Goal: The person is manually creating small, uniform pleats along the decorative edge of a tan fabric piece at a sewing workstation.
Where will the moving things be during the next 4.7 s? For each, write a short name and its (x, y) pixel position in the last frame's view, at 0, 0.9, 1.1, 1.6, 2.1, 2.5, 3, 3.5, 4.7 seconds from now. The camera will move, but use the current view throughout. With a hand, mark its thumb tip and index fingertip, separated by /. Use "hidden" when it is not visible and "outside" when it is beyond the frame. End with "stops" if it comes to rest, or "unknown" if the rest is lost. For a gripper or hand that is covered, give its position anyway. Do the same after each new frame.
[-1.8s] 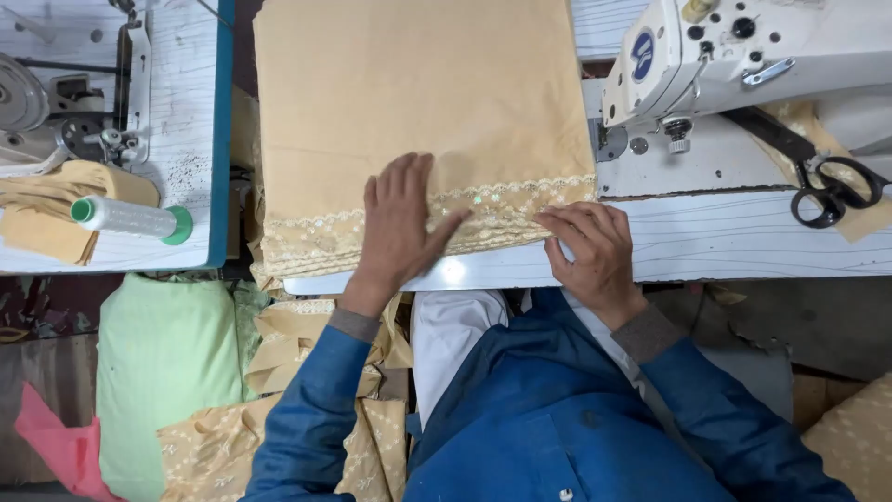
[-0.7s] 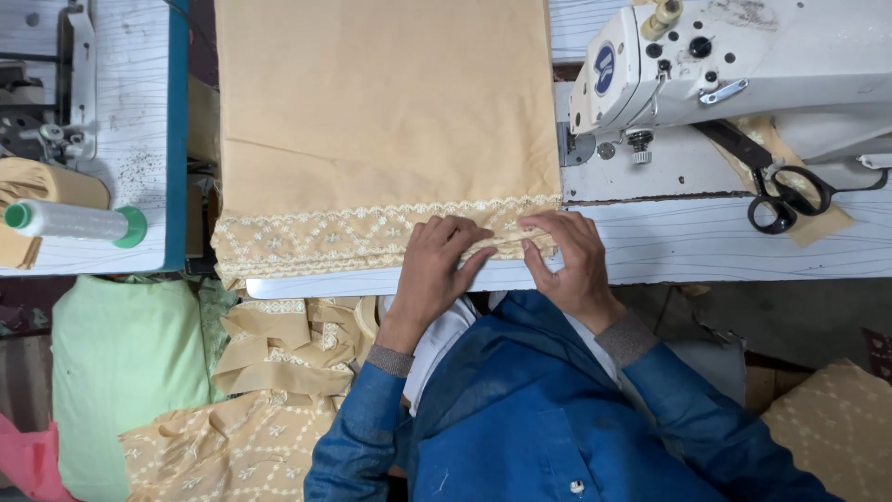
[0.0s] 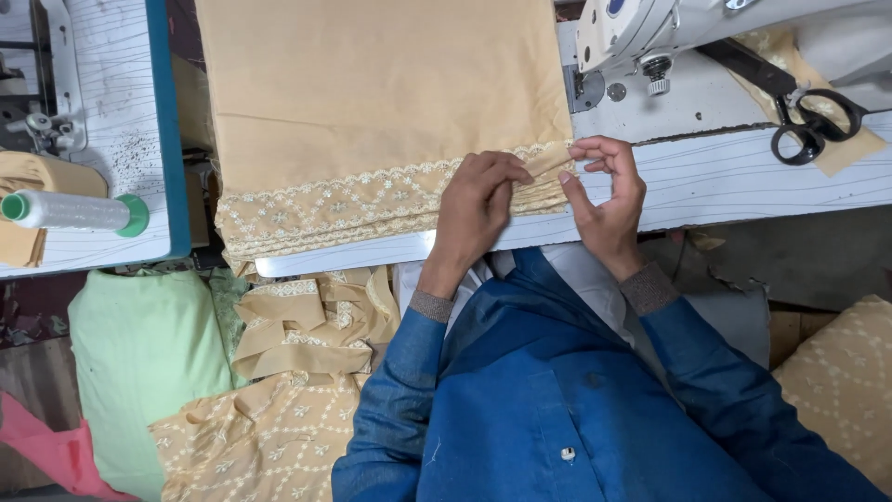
stack of tan fabric with embroidered border: (387, 128) (397, 120) (398, 118) (398, 108) (400, 107) (401, 111) (407, 106) (407, 131) (405, 111)
left hand: (508, 176)/(530, 182) (547, 181)/(545, 175) (544, 174)/(543, 170) (539, 177)/(537, 161) (550, 167)/(569, 165) (566, 178)/(571, 159) (575, 177)/(573, 167) (563, 173)/(551, 145) (540, 158)/(540, 146)
right hand: (564, 169)/(582, 145) (571, 173)/(571, 163) (567, 175)/(579, 155) (571, 165)/(575, 154) (585, 177)/(589, 162) (583, 172)/(580, 162) (603, 161)/(598, 148) (594, 176)/(589, 171) (594, 161)/(591, 150)

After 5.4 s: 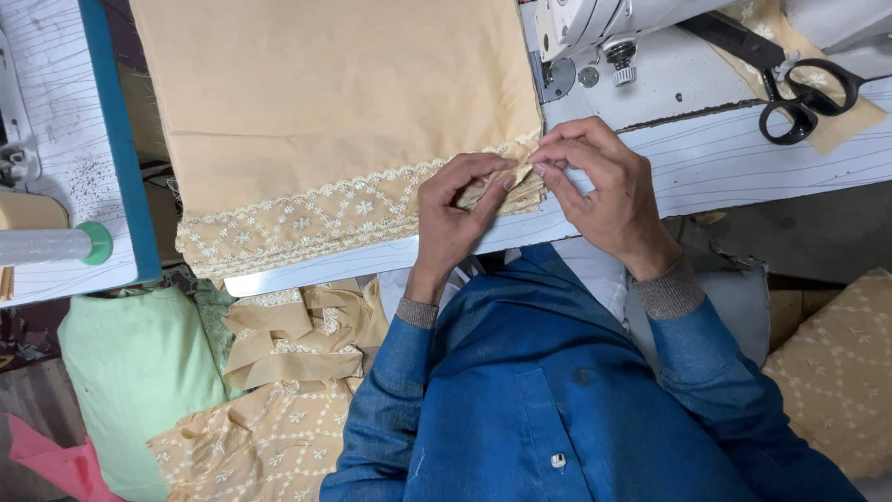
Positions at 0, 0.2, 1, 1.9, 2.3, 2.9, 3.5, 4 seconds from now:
stack of tan fabric with embroidered border: (343, 128) (345, 130) (352, 134) (350, 138) (351, 137) (355, 134) stops
left hand: (518, 178)/(516, 162) (511, 176)/(504, 170) (513, 178)/(520, 171) (519, 180)/(518, 180) (515, 173)/(505, 172) (477, 150)/(481, 151) (536, 185)/(520, 151) (516, 169)/(522, 158)
right hand: (540, 163)/(534, 159) (539, 162)/(534, 160) (556, 179)/(549, 173) (550, 192)/(544, 186) (555, 174)/(550, 163) (540, 175)/(543, 162) (548, 188)/(544, 181) (549, 184)/(549, 173)

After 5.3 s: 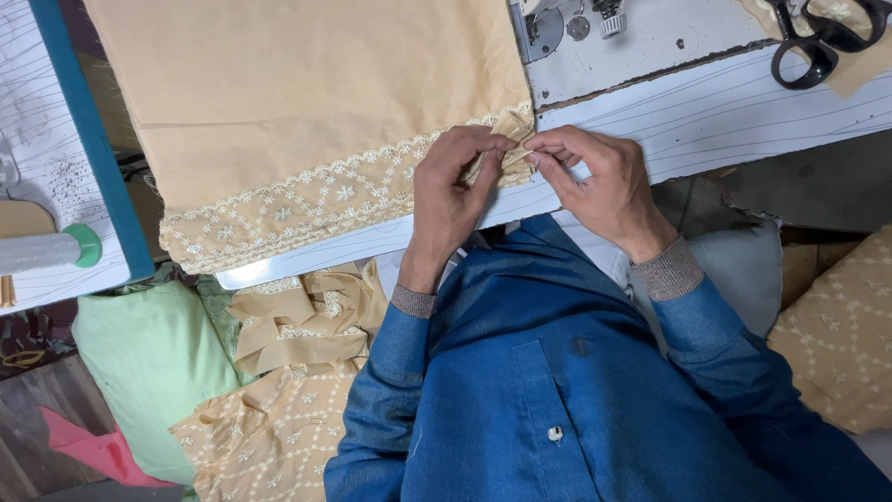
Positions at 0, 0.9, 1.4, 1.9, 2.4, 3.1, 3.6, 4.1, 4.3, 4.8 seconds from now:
stack of tan fabric with embroidered border: (325, 119) (326, 120) (326, 121) (329, 117) (328, 122) (316, 128) (321, 126) (313, 131) stops
left hand: (500, 148)/(513, 144) (499, 144)/(504, 141) (494, 140)/(492, 125) (447, 119)/(446, 114) (473, 172)/(465, 150) (474, 166)/(467, 150) (434, 147)/(460, 146) (453, 145)/(453, 142) (436, 143)/(453, 142) (468, 154)/(465, 142)
right hand: (534, 152)/(525, 143) (550, 151)/(544, 135) (531, 139)/(533, 130) (530, 144)/(529, 129) (543, 147)/(547, 140) (525, 139)/(523, 127) (529, 155)/(524, 146) (511, 128)/(524, 110) (523, 154)/(524, 132) (510, 121)/(514, 114)

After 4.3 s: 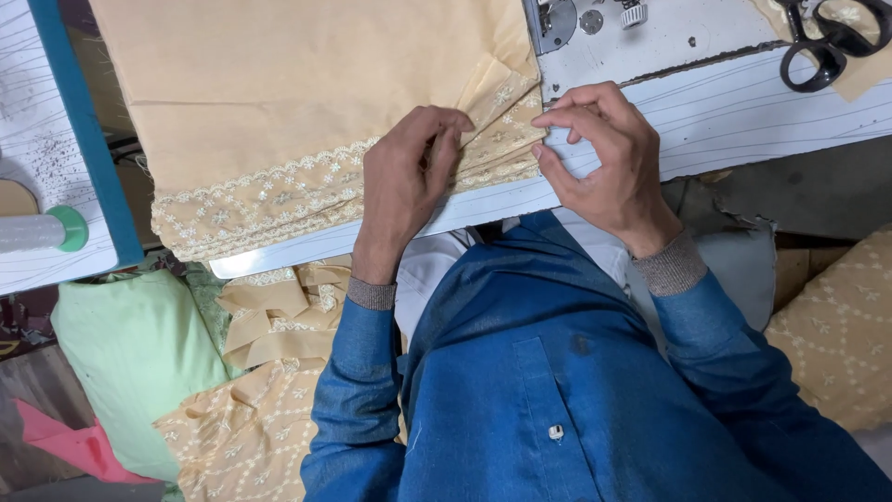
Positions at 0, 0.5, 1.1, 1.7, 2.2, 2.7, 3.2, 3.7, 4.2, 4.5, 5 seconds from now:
left hand: (450, 131)/(467, 131) (482, 144)/(478, 132) (468, 143)/(479, 122) (466, 131)/(469, 119) (466, 137)/(479, 122) (454, 135)/(472, 118) (503, 152)/(482, 125) (449, 130)/(463, 128) (464, 135)/(456, 124) (449, 131)/(461, 120) (454, 135)/(445, 115)
right hand: (536, 146)/(539, 123) (526, 112)/(530, 104) (540, 135)/(541, 125) (526, 122)/(537, 108) (529, 153)/(530, 140) (549, 136)/(541, 104) (525, 108)/(521, 97) (527, 155)/(539, 140) (506, 110)/(518, 102) (526, 161)/(527, 148) (502, 109)/(512, 96)

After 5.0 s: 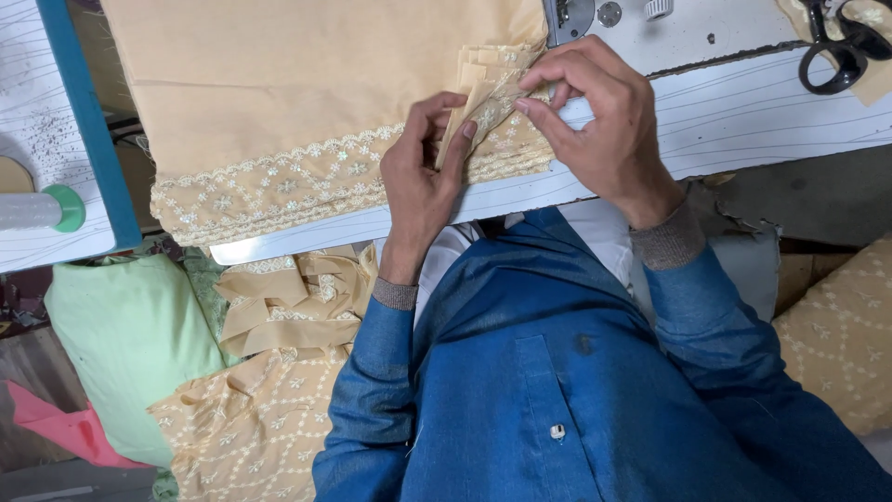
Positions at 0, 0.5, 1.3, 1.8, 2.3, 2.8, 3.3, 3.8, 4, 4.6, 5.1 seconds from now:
left hand: (469, 125)/(460, 103) (465, 123)/(478, 106) (462, 125)/(475, 119) (497, 144)/(481, 116) (449, 132)/(456, 138) (502, 156)/(486, 117) (456, 137)/(468, 133) (476, 140)/(477, 127) (460, 147)/(478, 160) (470, 140)/(477, 117) (508, 168)/(490, 127)
right hand: (518, 99)/(531, 85) (548, 147)/(547, 132) (559, 148)/(550, 138) (549, 111)/(539, 103) (544, 161)/(537, 146) (508, 106)/(507, 99) (542, 150)/(541, 140) (517, 124)/(520, 112) (543, 158)/(541, 143) (510, 145)/(517, 123) (517, 129)/(521, 120)

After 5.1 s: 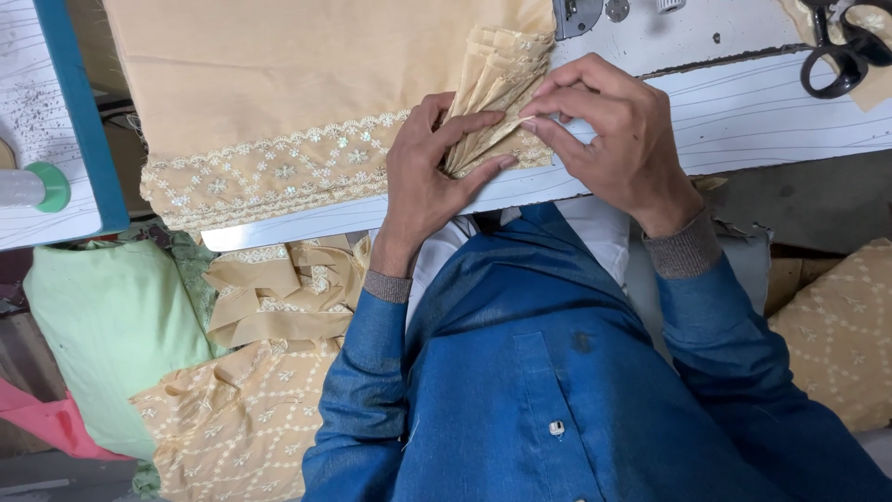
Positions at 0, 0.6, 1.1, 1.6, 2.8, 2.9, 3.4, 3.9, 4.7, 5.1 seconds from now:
stack of tan fabric with embroidered border: (337, 102) (333, 110) (332, 110) (320, 126) (387, 150) stops
bunch of tan embroidered fabric strips: (290, 291) (290, 291) (290, 291) (290, 291) (290, 291) (290, 288) (277, 312) (232, 322) (237, 358) (222, 326)
left hand: (512, 160)/(496, 117) (478, 131)/(491, 111) (460, 130)/(459, 141) (469, 132)/(444, 88) (328, 305)/(338, 303) (366, 300)/(361, 294) (190, 391)/(236, 378) (201, 407)/(127, 385) outside (150, 413)/(158, 400)
right hand: (524, 119)/(529, 110) (535, 144)/(535, 134) (509, 161)/(521, 148) (486, 128)/(501, 118) (359, 299)/(354, 288) (360, 309)/(355, 298) (327, 360)/(276, 322) (85, 444)/(142, 431) (251, 363)/(258, 363) (145, 432)/(101, 390)

